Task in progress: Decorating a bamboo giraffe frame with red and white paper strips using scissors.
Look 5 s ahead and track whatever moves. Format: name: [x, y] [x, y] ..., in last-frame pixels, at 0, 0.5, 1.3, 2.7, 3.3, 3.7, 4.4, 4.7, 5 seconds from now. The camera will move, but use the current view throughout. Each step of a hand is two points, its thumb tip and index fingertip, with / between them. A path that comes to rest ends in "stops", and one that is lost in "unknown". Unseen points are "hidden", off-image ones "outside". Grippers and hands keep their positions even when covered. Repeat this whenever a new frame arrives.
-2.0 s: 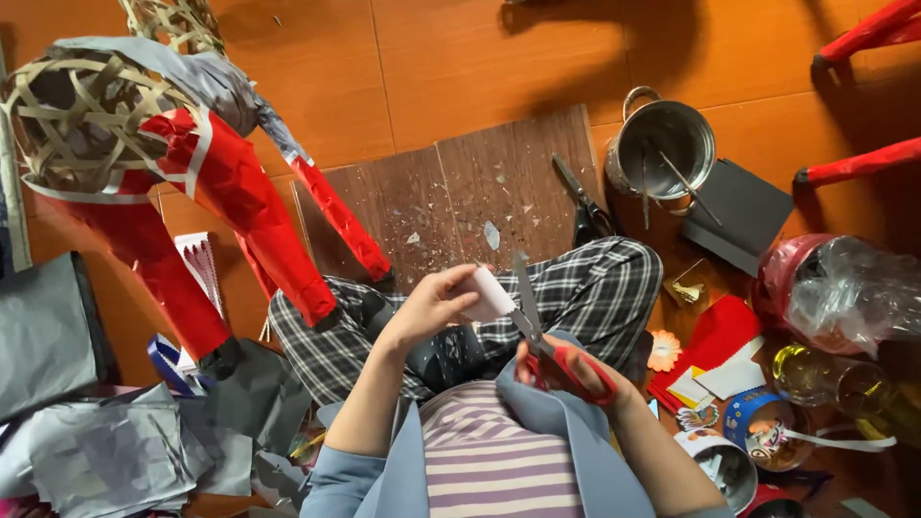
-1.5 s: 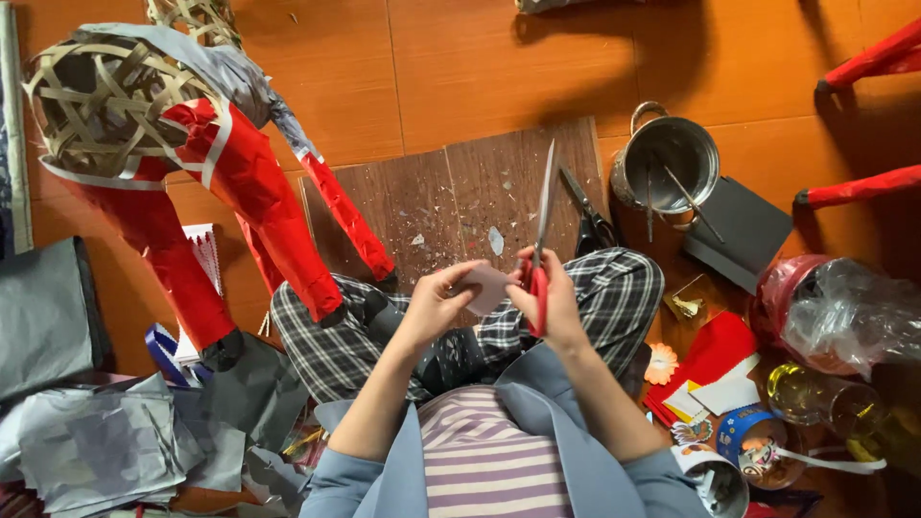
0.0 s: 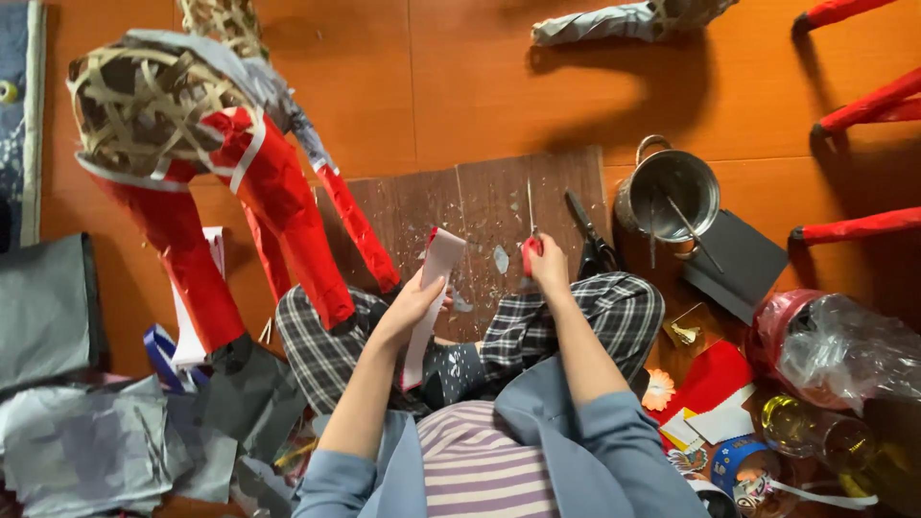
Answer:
red-handled scissors: [531, 242] [557, 231] stops
glue applicator stick: [652, 235] [652, 235] [628, 213] [494, 322] [446, 231] [515, 238] [675, 254] stops
stack of red and white paper strips: [433, 288] [495, 265] [462, 247] [452, 268] stops
red paper strip with white back: hidden hidden hidden [434, 238] [441, 255] [440, 256] [430, 276] [368, 323] [219, 273]
left hand: [443, 281]/[440, 262] [480, 300]/[462, 260] [438, 268]/[438, 266] [456, 273]/[451, 273] [454, 291]/[453, 289] [458, 291]/[456, 291] [411, 284]/[418, 273] [334, 333]/[337, 313] [125, 315]/[104, 306]
right hand: [519, 249]/[538, 237] [518, 223]/[509, 205] [601, 231]/[605, 225] [524, 354]/[514, 337] [476, 269]/[464, 247] [489, 256]/[480, 240] [450, 289]/[437, 294] [377, 309]/[363, 310] [321, 255]/[301, 238]

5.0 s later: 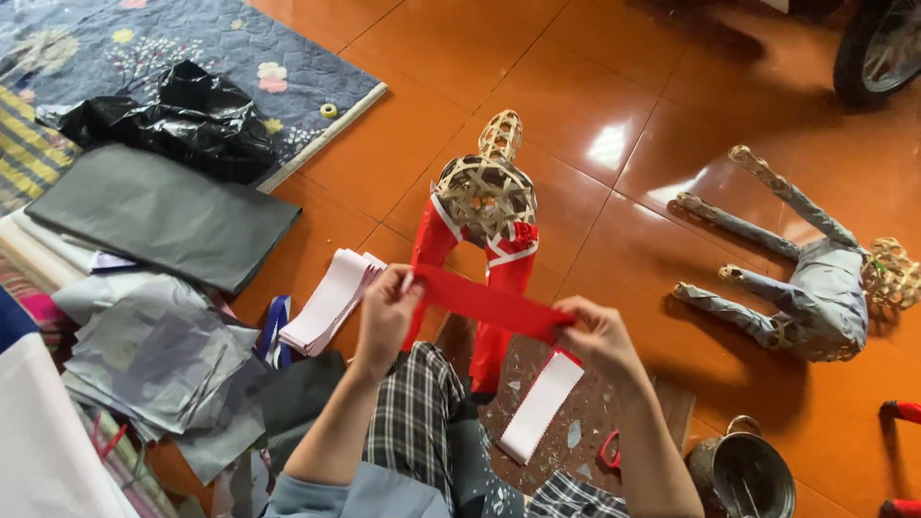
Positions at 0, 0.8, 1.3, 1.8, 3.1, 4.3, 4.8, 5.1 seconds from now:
red paper strip with white back: [492, 305] [607, 292] [555, 291] [553, 280] [553, 280] [526, 265] stops
left hand: [426, 291]/[427, 280] [604, 315]/[602, 311] [492, 295]/[496, 302] [507, 265]/[502, 268] [514, 279]/[503, 245] [526, 291]/[526, 246] [533, 299]/[535, 249] [547, 302]/[533, 246]
right hand: [550, 335]/[548, 318] [592, 341]/[650, 321] [568, 285]/[543, 292] [562, 275]/[555, 258] [544, 280]/[550, 258] [530, 280]/[544, 277] [543, 265]/[543, 278] [538, 264]/[546, 264]

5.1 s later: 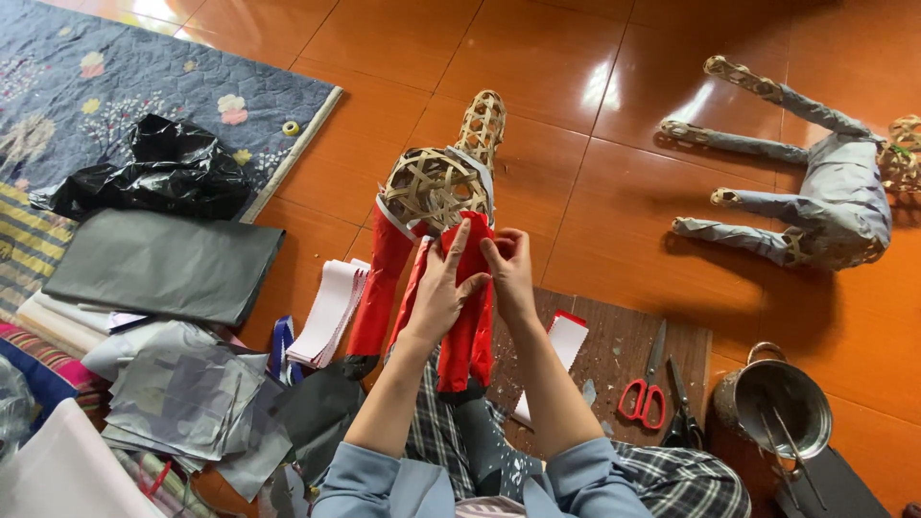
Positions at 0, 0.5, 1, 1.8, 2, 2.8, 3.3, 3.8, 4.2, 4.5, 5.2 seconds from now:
glue applicator stick: [776, 455] [776, 455] [776, 455] [776, 455] [784, 440] [665, 362] [537, 319] [529, 421] [553, 359] [540, 342] [540, 342]
left hand: [494, 275]/[469, 222] [492, 344]/[443, 298] [461, 372]/[478, 372] [520, 380]/[519, 380] [526, 382]/[523, 376] [525, 374]/[521, 372] [524, 389]/[523, 383] [523, 372]/[517, 375] [526, 391]/[525, 390] [526, 394]/[523, 394] [524, 402]/[527, 381]
right hand: [477, 240]/[491, 236] [501, 235]/[499, 220] [522, 383]/[528, 372] [676, 409]/[680, 419] [779, 457]/[778, 452] [656, 395]/[642, 388] [556, 360]/[549, 343] [553, 472]/[546, 454] [572, 407]/[569, 386] [550, 380]/[546, 365] [557, 378]/[552, 362]

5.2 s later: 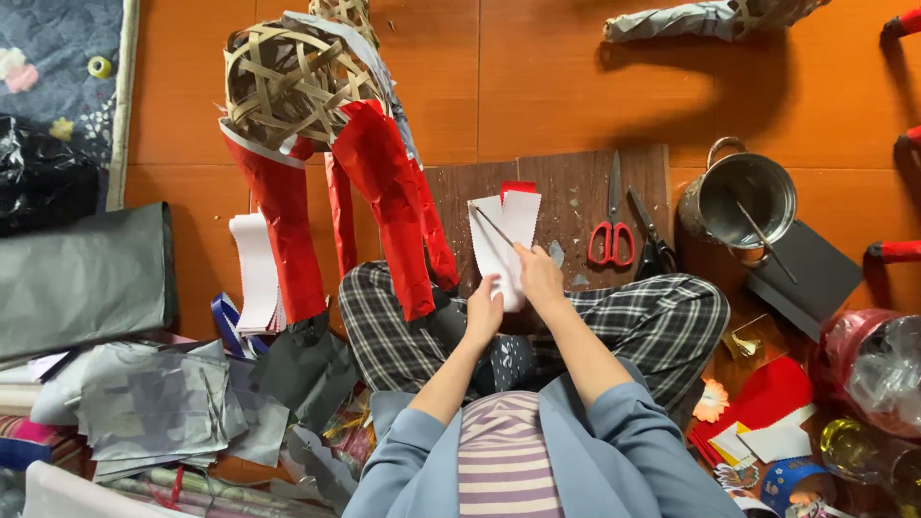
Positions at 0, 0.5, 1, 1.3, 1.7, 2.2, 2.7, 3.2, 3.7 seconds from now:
glue applicator stick: [497, 229] [666, 193] [726, 247] stops
red paper strip with white back: [494, 252] [494, 255] [500, 263] [443, 258] [288, 223] [297, 152] [306, 148] [308, 148] [298, 159]
left hand: [499, 292]/[496, 271] [505, 316]/[507, 285] [519, 266]/[524, 254] [421, 266]/[413, 257] [184, 232]/[174, 221] [198, 173]/[214, 175] [211, 151]/[237, 162] [231, 143]/[244, 147] [215, 146]/[243, 154]
right hand: [525, 258]/[515, 243] [659, 249]/[665, 225] [555, 279]/[557, 232] [471, 259]/[466, 237] [381, 230]/[365, 169] [368, 119]/[369, 113] [380, 96]/[379, 130] [366, 94]/[373, 127] [341, 106]/[335, 159]

